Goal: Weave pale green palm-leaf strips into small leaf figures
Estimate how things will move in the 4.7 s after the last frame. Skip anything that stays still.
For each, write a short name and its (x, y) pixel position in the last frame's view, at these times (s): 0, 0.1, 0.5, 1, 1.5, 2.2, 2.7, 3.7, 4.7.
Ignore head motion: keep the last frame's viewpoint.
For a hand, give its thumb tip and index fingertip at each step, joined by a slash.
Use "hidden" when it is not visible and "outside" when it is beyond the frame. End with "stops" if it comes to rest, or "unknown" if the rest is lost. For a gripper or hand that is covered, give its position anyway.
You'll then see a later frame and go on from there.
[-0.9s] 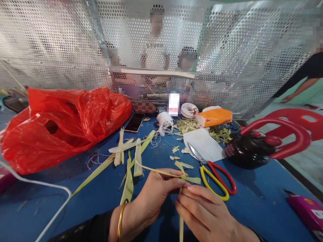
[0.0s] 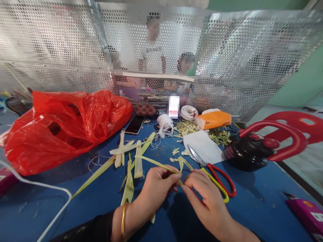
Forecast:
pale green woven palm-leaf strips: (180, 179) (182, 178) (184, 184) (185, 185) (182, 178) (183, 177) (182, 181) (182, 185) (183, 191)
left hand: (183, 174)/(181, 176) (185, 177)/(183, 179) (191, 188)/(190, 194) (188, 182)/(189, 190) (182, 176)/(186, 177) (185, 178)/(185, 177) (187, 179)/(187, 184) (187, 177)/(185, 190) (189, 207)/(188, 220)
right hand: (187, 184)/(188, 196) (187, 178)/(186, 185) (184, 179)/(186, 187) (189, 171)/(184, 177) (180, 181)/(179, 186) (187, 178)/(188, 184) (188, 178)/(188, 188) (191, 172)/(184, 176) (180, 189)/(179, 190)

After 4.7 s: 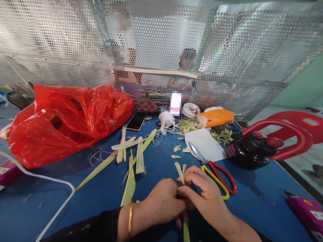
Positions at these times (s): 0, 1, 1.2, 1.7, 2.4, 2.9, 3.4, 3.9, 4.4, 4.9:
pale green woven palm-leaf strips: (184, 187) (183, 163) (187, 167) (190, 169) (182, 177) (187, 193) (174, 174) (176, 177) (179, 176) (181, 174)
left hand: (190, 203)/(188, 215) (177, 161)/(187, 160) (188, 175)/(192, 164) (177, 157)/(185, 166) (184, 172)/(184, 177) (193, 202)/(190, 210) (179, 167)/(178, 175) (183, 171)/(179, 180) (182, 169)/(182, 177) (179, 173)/(183, 177)
right hand: (181, 184)/(180, 186) (185, 170)/(182, 169) (189, 169)/(184, 165) (195, 169)/(193, 173) (191, 172)/(191, 180) (186, 184)/(189, 192) (179, 206)/(170, 200) (175, 205)/(163, 196) (191, 176)/(191, 182) (186, 170)/(188, 180)

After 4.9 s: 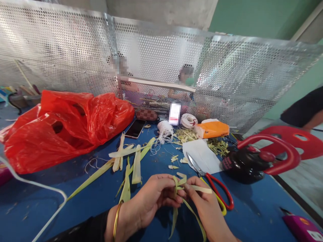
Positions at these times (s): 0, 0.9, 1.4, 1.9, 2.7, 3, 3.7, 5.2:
pale green woven palm-leaf strips: (179, 186) (177, 181) (184, 191) (181, 187) (181, 188) (182, 190) (184, 188) (189, 214)
left hand: (177, 185)/(181, 189) (177, 178)/(177, 180) (185, 193)/(188, 199) (182, 186)/(181, 193) (184, 189)/(183, 198) (185, 191)/(185, 200) (185, 192)/(186, 198) (185, 226)/(186, 237)
right hand: (184, 182)/(186, 193) (188, 199)/(177, 197) (186, 184)/(187, 193) (187, 182)/(185, 185) (200, 178)/(195, 180) (192, 180)/(191, 191) (191, 188)/(195, 199) (183, 185)/(186, 195)

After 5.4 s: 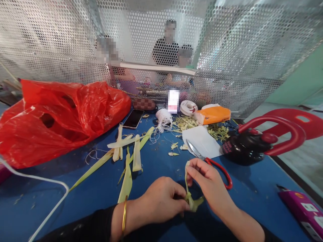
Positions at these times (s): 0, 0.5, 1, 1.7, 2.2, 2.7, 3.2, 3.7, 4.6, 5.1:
pale green woven palm-leaf strips: (190, 198) (189, 190) (180, 172) (182, 175) (172, 167) (176, 168) (173, 164) (178, 168) (183, 178) (184, 180)
left hand: (188, 207)/(186, 216) (189, 201)/(185, 207) (184, 174)/(186, 179) (187, 177)/(187, 184) (179, 163)/(181, 170) (184, 173)/(184, 172) (180, 164)/(180, 164) (185, 172)/(182, 174) (187, 175)/(186, 183) (187, 181)/(187, 187)
right hand: (185, 165)/(188, 173) (196, 159)/(195, 166) (187, 162)/(189, 175) (184, 168)/(185, 175) (184, 188)/(174, 187) (178, 188)/(171, 189) (177, 204)/(170, 198) (184, 170)/(186, 180) (183, 169)/(185, 177) (185, 168)/(187, 176)

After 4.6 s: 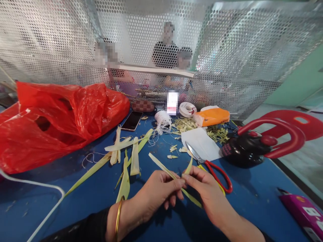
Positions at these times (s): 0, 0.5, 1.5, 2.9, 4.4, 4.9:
pale green woven palm-leaf strips: (182, 183) (183, 184) (182, 195) (178, 162) (173, 149) (179, 156)
left hand: (186, 180)/(186, 188) (187, 186)/(186, 192) (194, 212)/(191, 217) (186, 172)/(188, 179) (179, 150)/(175, 157) (182, 158)/(180, 165)
right hand: (183, 174)/(185, 181) (184, 172)/(187, 181) (179, 184)/(183, 192) (175, 156)/(178, 160) (177, 152)/(185, 161) (180, 147)/(177, 148)

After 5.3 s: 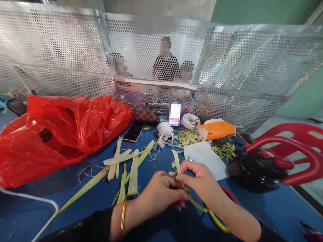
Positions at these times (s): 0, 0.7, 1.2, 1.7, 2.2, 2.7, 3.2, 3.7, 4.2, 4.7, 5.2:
pale green woven palm-leaf strips: (183, 184) (182, 178) (175, 163) (174, 165) (174, 167) (175, 166) (176, 165) (180, 174) (178, 173) (174, 168) (178, 182)
left hand: (191, 196)/(188, 203) (185, 176)/(183, 188) (181, 169)/(180, 173) (182, 170)/(178, 169) (181, 171)/(178, 172) (181, 168)/(178, 167) (178, 163)/(179, 169) (186, 177)/(183, 185) (185, 173)/(182, 183) (174, 158)/(179, 176) (189, 191)/(186, 199)
right hand: (178, 176)/(183, 180) (183, 167)/(189, 176) (180, 186)/(169, 181) (185, 196)/(171, 185) (184, 201)/(171, 191) (182, 166)/(180, 166) (181, 168)/(182, 178) (180, 164)/(183, 174) (178, 165)/(182, 175) (179, 168)/(181, 178) (178, 177)/(178, 179)

